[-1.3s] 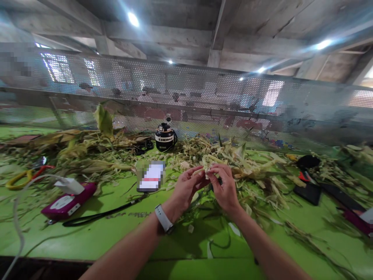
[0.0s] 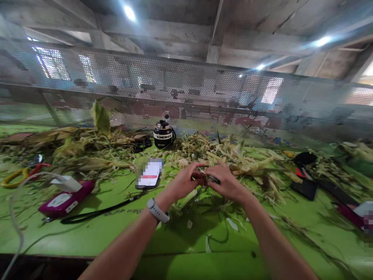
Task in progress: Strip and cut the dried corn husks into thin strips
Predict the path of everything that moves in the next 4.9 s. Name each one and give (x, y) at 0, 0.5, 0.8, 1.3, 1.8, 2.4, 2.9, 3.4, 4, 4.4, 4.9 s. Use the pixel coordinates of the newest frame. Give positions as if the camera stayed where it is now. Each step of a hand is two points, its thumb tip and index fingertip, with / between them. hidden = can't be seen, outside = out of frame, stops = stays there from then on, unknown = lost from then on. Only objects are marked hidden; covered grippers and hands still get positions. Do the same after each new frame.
left hand: (206, 182)/(206, 167) (205, 180)/(206, 168) (204, 181)/(205, 169) (204, 182)/(203, 180) (202, 182)/(200, 186) (203, 174)/(200, 175) (205, 174)/(202, 178) (199, 167)/(196, 168) (202, 169)/(199, 171) (202, 170)/(200, 172) (205, 176)/(203, 180)
right hand: (206, 182)/(201, 175) (204, 185)/(201, 175) (204, 185)/(200, 176) (202, 184)/(200, 177) (203, 187)/(200, 172) (208, 175)/(203, 171) (208, 177)/(203, 175) (221, 162)/(221, 153) (217, 166)/(213, 168) (206, 171)/(208, 181) (211, 169)/(210, 166)

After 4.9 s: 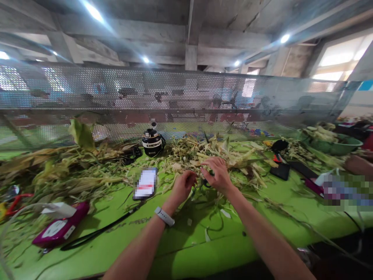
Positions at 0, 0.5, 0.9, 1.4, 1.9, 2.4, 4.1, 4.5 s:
small pale corn husk piece: (196, 176) (198, 175) (182, 170) (176, 171) (176, 170) (173, 165) (174, 166) (182, 168)
left hand: (198, 177)/(196, 181) (197, 181)/(199, 182) (183, 167)/(181, 169) (177, 166)/(175, 166) (177, 166)/(176, 165) (173, 162)/(172, 161) (176, 166)/(173, 167) (181, 165)/(179, 167)
right hand: (202, 170)/(201, 167) (203, 166)/(203, 172) (220, 158)/(220, 162) (213, 182)/(214, 184) (190, 221)/(195, 215) (205, 160)/(210, 163) unknown

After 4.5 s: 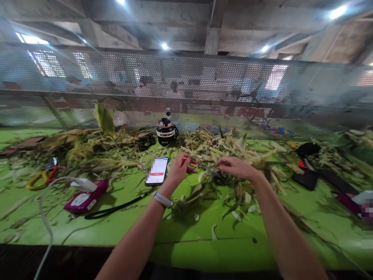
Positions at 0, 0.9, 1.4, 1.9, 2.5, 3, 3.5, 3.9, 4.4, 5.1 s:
small pale corn husk piece: (193, 162) (201, 167) (199, 165) (197, 165) (196, 167) (196, 166) (198, 166) (193, 164) stops
left hand: (193, 158)/(191, 160) (199, 163)/(196, 165) (201, 165)/(199, 166) (192, 162)/(192, 162) (199, 166)/(197, 168) (199, 165)/(197, 167) (199, 164)/(195, 166) stops
right hand: (219, 169)/(216, 170) (209, 173)/(208, 172) (198, 169)/(199, 170) (202, 174)/(199, 172) (217, 162)/(214, 160) (216, 166)/(214, 166) (201, 171)/(203, 173) (216, 156)/(217, 160) (228, 156)/(230, 160) (228, 162)/(226, 163)

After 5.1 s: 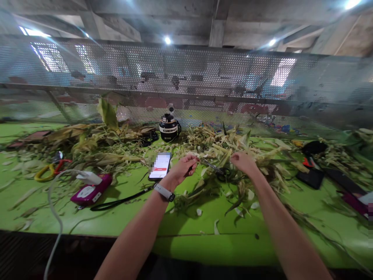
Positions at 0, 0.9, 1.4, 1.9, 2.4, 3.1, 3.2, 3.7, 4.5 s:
small pale corn husk piece: (198, 159) (203, 162) (222, 180) (200, 160) (195, 158) (202, 157) (203, 157) (205, 157) (200, 158)
left hand: (199, 160)/(197, 162) (200, 163)/(201, 167) (218, 184)/(220, 189) (197, 156)/(197, 160) (193, 157)/(193, 162) (202, 162)/(202, 165) (202, 162)/(202, 165) (202, 163)/(202, 167) (197, 159)/(196, 164)
right hand: (231, 159)/(229, 160) (216, 161)/(217, 164) (219, 162)/(222, 166) (204, 167)/(206, 170) (207, 159)/(205, 163) (205, 165)/(204, 155) (205, 165)/(205, 157) (205, 165)/(207, 158) (209, 164)/(209, 167)

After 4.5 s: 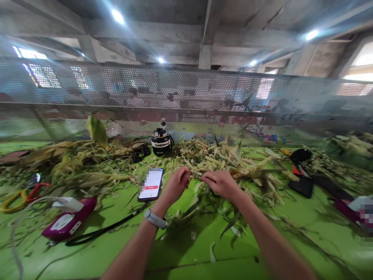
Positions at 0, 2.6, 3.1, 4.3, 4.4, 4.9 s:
small pale corn husk piece: (192, 173) (200, 178) (192, 176) (195, 174) stops
left hand: (189, 174)/(188, 180) (195, 181)/(193, 181) (191, 174)/(191, 176) (192, 174)/(194, 176) stops
right hand: (202, 179)/(202, 182) (201, 182)/(201, 184) (194, 179)/(196, 183) (199, 177)/(197, 179) stops

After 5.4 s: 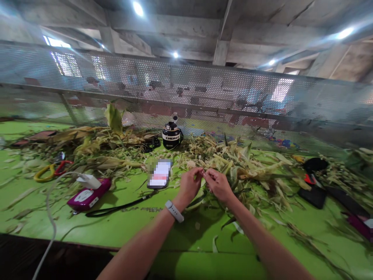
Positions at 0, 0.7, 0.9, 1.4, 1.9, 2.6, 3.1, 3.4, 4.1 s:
small pale corn husk piece: (203, 172) (210, 170) (210, 173) (209, 179) (209, 176) hidden hidden hidden hidden
left hand: (201, 173)/(205, 172) (205, 179)/(211, 171) (209, 182)/(212, 183) (210, 184)/(209, 186) (207, 180)/(206, 179) (204, 188)/(205, 189) (198, 189)/(196, 191) (201, 197)/(199, 200) (202, 202)/(202, 205)
right hand: (203, 174)/(208, 182) (213, 165)/(216, 172) (213, 165)/(217, 172) (211, 170)/(216, 176) (208, 170)/(215, 176) (206, 175)/(211, 177) (201, 178)/(206, 180) (199, 182)/(205, 183) (203, 187)/(203, 185)

